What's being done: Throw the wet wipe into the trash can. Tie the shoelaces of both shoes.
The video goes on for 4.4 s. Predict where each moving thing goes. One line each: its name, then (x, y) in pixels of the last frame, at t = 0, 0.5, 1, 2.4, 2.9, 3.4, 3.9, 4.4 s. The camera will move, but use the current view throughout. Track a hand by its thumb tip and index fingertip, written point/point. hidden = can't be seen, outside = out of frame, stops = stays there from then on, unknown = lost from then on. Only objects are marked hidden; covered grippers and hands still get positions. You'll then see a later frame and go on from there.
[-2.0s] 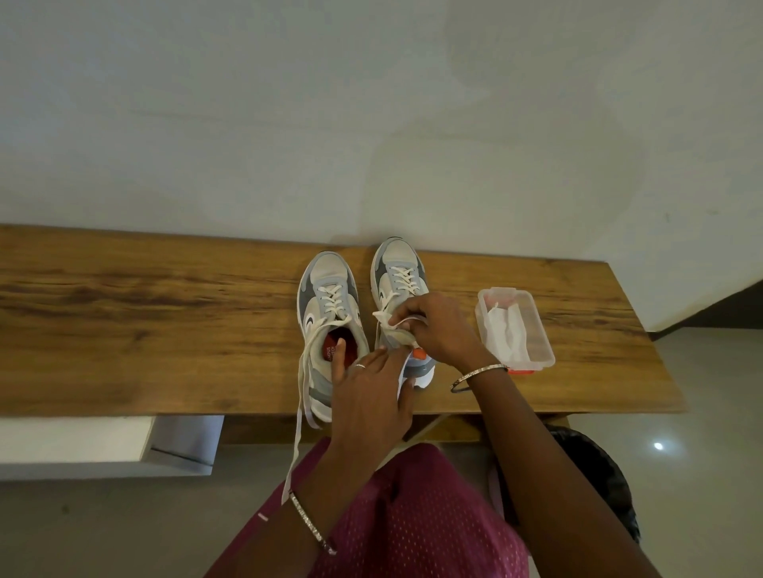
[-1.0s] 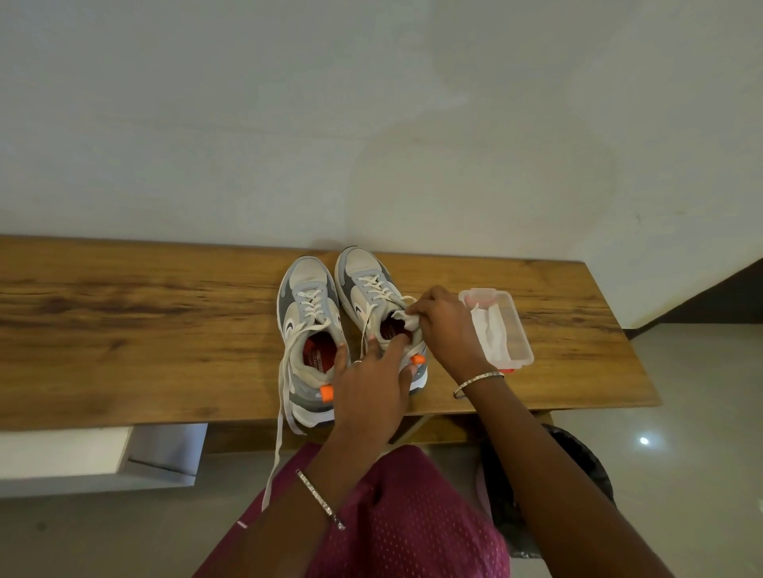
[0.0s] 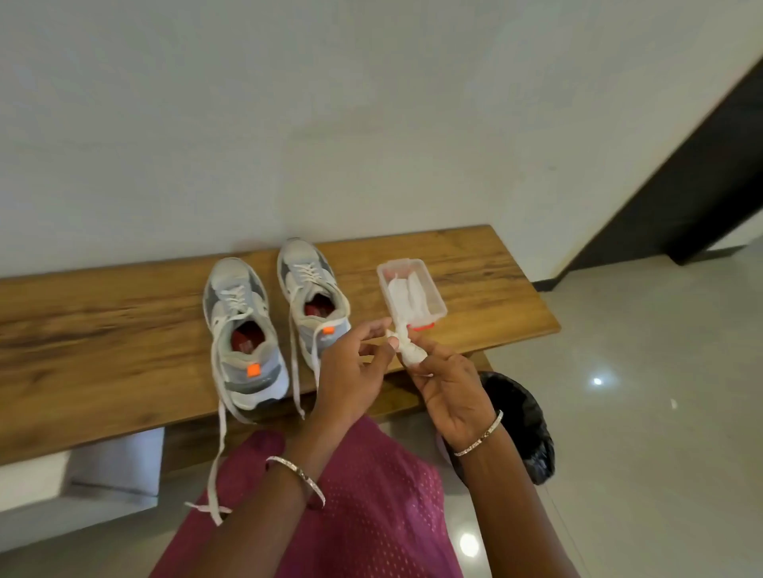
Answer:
crumpled white wet wipe: (408, 347) (496, 436) (485, 431) stops
grey and white laced sneaker: (314, 300) (314, 300) (314, 300) (313, 298) (317, 324) stops
left hand: (391, 338)/(391, 320) (518, 432)/(520, 426) (473, 413)/(484, 408) (307, 313)/(296, 293) (301, 332)/(293, 320) (289, 304)/(294, 295) (302, 299)/(306, 298) (303, 303)/(304, 290)
right hand: (409, 365)/(404, 341) (529, 441)/(530, 439) (530, 439)/(528, 431) (332, 332)/(328, 314) (347, 361)/(333, 336) (327, 296)/(321, 297) (325, 296)/(325, 294) (325, 298)/(328, 295)

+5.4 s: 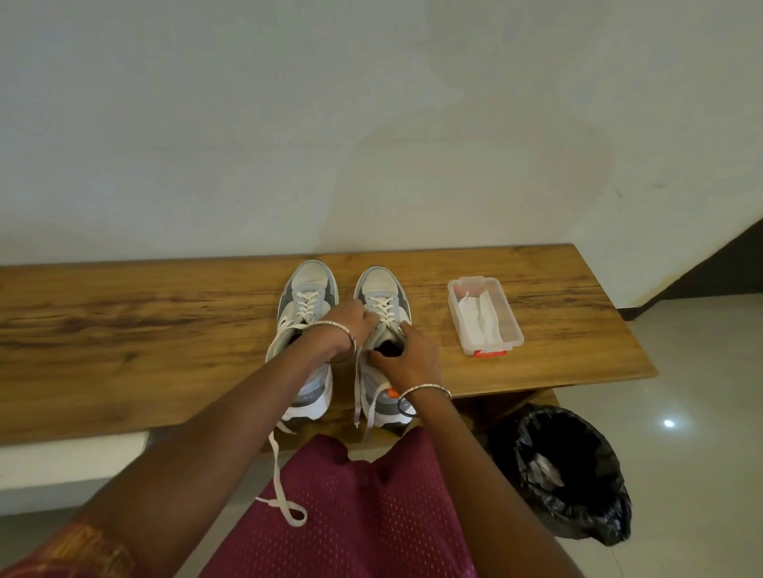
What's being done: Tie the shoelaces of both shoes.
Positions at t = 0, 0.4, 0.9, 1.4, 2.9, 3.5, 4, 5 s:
left hand: (373, 313)/(367, 329) (373, 305)/(368, 318) (375, 297)/(372, 307) (393, 340)/(369, 333) (401, 338)/(365, 336) (401, 339)/(361, 336) (402, 343)/(361, 337) (396, 333)/(362, 331)
right hand: (370, 354)/(397, 331) (351, 362)/(390, 343) (355, 362)/(389, 347) (403, 337)/(410, 342) (385, 314)/(389, 309) (394, 312)/(417, 332) (410, 313)/(412, 323) (421, 260)/(420, 271)

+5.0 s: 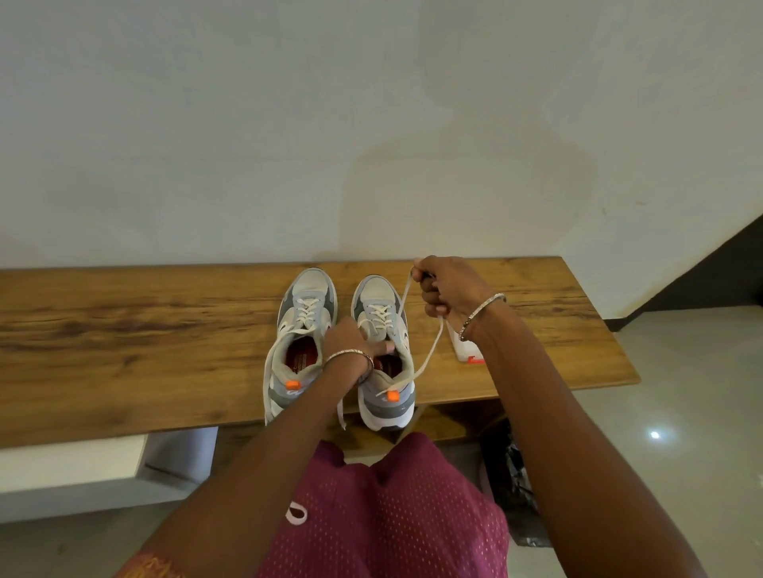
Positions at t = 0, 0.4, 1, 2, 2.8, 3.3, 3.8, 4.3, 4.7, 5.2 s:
grey and white laced sneaker: (383, 347) (385, 348) (386, 355) (386, 373) (388, 368) (388, 381) (389, 409) (390, 411) (389, 405) (388, 402)
left hand: (395, 338)/(361, 336) (376, 284)/(379, 293) (403, 200)/(400, 230) (407, 138)/(393, 90) (421, 135)/(431, 131) (428, 150)/(432, 137) (435, 175)/(433, 175) (441, 231)/(454, 228) (394, 231)/(425, 230) (413, 165)/(419, 169)
right hand: (421, 269)/(420, 278) (418, 266)/(412, 280) (440, 221)/(431, 254) (461, 138)/(464, 111) (438, 151)/(431, 150) (453, 157)/(451, 149) (454, 185)/(427, 198) (448, 202)/(446, 241) (436, 200)/(443, 248) (447, 183)/(428, 235)

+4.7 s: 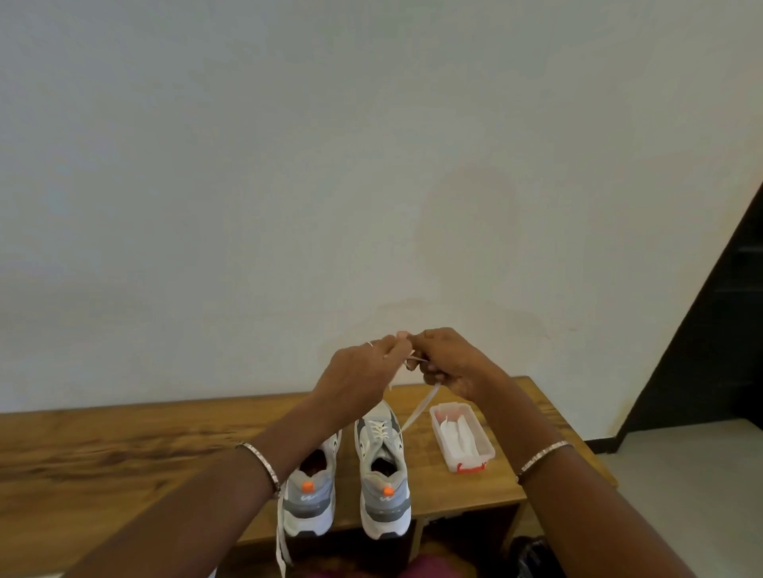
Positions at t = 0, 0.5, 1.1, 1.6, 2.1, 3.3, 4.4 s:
left hand: (379, 349)/(397, 347) (387, 314)/(390, 316) (324, 413)/(313, 413) (358, 358)/(351, 379) (348, 434)/(335, 448) (367, 435)/(367, 437) (370, 413)/(382, 416)
right hand: (401, 331)/(408, 357) (404, 322)/(398, 349) (464, 406)/(479, 411) (420, 366)/(424, 380) (416, 440)/(424, 453) (395, 444)/(400, 446) (403, 408)/(392, 414)

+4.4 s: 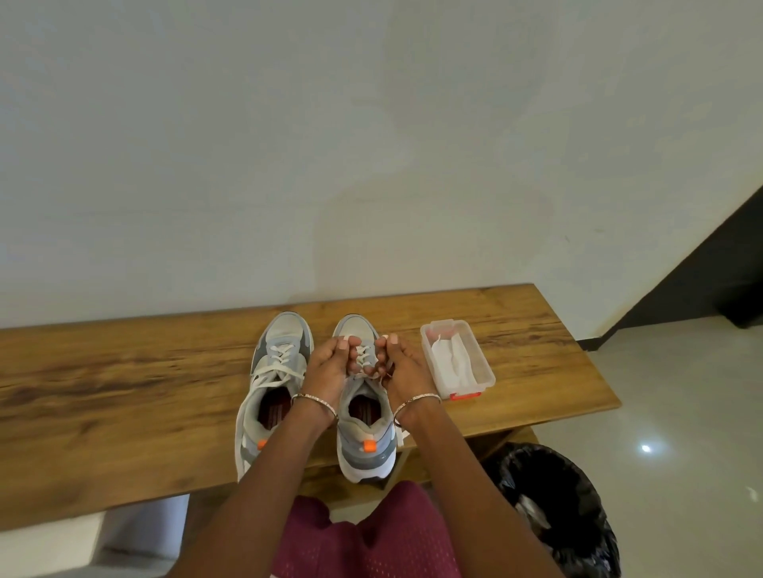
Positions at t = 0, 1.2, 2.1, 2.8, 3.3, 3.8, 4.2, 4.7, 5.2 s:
grey and white laced sneaker: (364, 396) (363, 396) (362, 396) (361, 396) (361, 395) (361, 395) (359, 396) (365, 388) (367, 377)
grey and white laced sneaker: (275, 387) (275, 387) (275, 387) (275, 387) (275, 387) (275, 387) (275, 387) (286, 391) (299, 403)
left hand: (346, 345)/(362, 349) (369, 361)/(361, 350) (361, 375)/(362, 364) (364, 356)/(367, 362) (318, 355)/(332, 371) (307, 362)/(316, 373) (327, 376)/(324, 366) (281, 445)/(268, 433) (291, 417)/(286, 418)
right hand: (390, 339)/(375, 348) (367, 359)/(364, 356) (370, 351)/(368, 349) (371, 367)/(375, 368) (402, 385)/(399, 389) (406, 384)/(401, 386) (380, 393)/(395, 382) (367, 439)/(383, 421) (346, 400)/(345, 392)

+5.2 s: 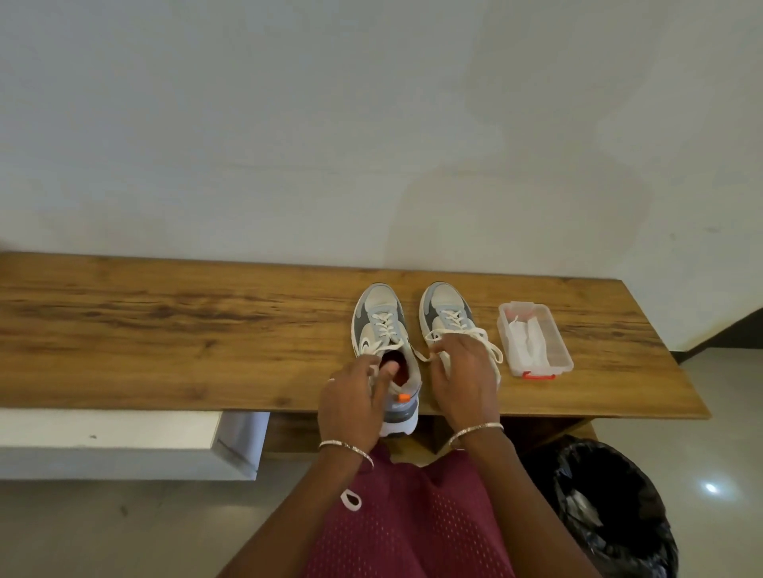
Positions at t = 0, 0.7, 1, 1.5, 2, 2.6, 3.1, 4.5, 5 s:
left hand: (388, 359)/(380, 360) (379, 331)/(384, 329) (379, 329)/(380, 330) (382, 326)/(377, 322) (370, 330)/(370, 336) (364, 342)/(366, 353) (361, 346)/(370, 353) (382, 277)/(380, 298) (389, 338)/(372, 343)
right hand: (433, 354)/(432, 348) (394, 327)/(396, 326) (401, 338)/(402, 331) (401, 339)/(402, 328) (409, 335)/(402, 326) (411, 342)/(411, 342) (417, 345)/(419, 345) (372, 362)/(390, 358) (402, 357)/(410, 363)

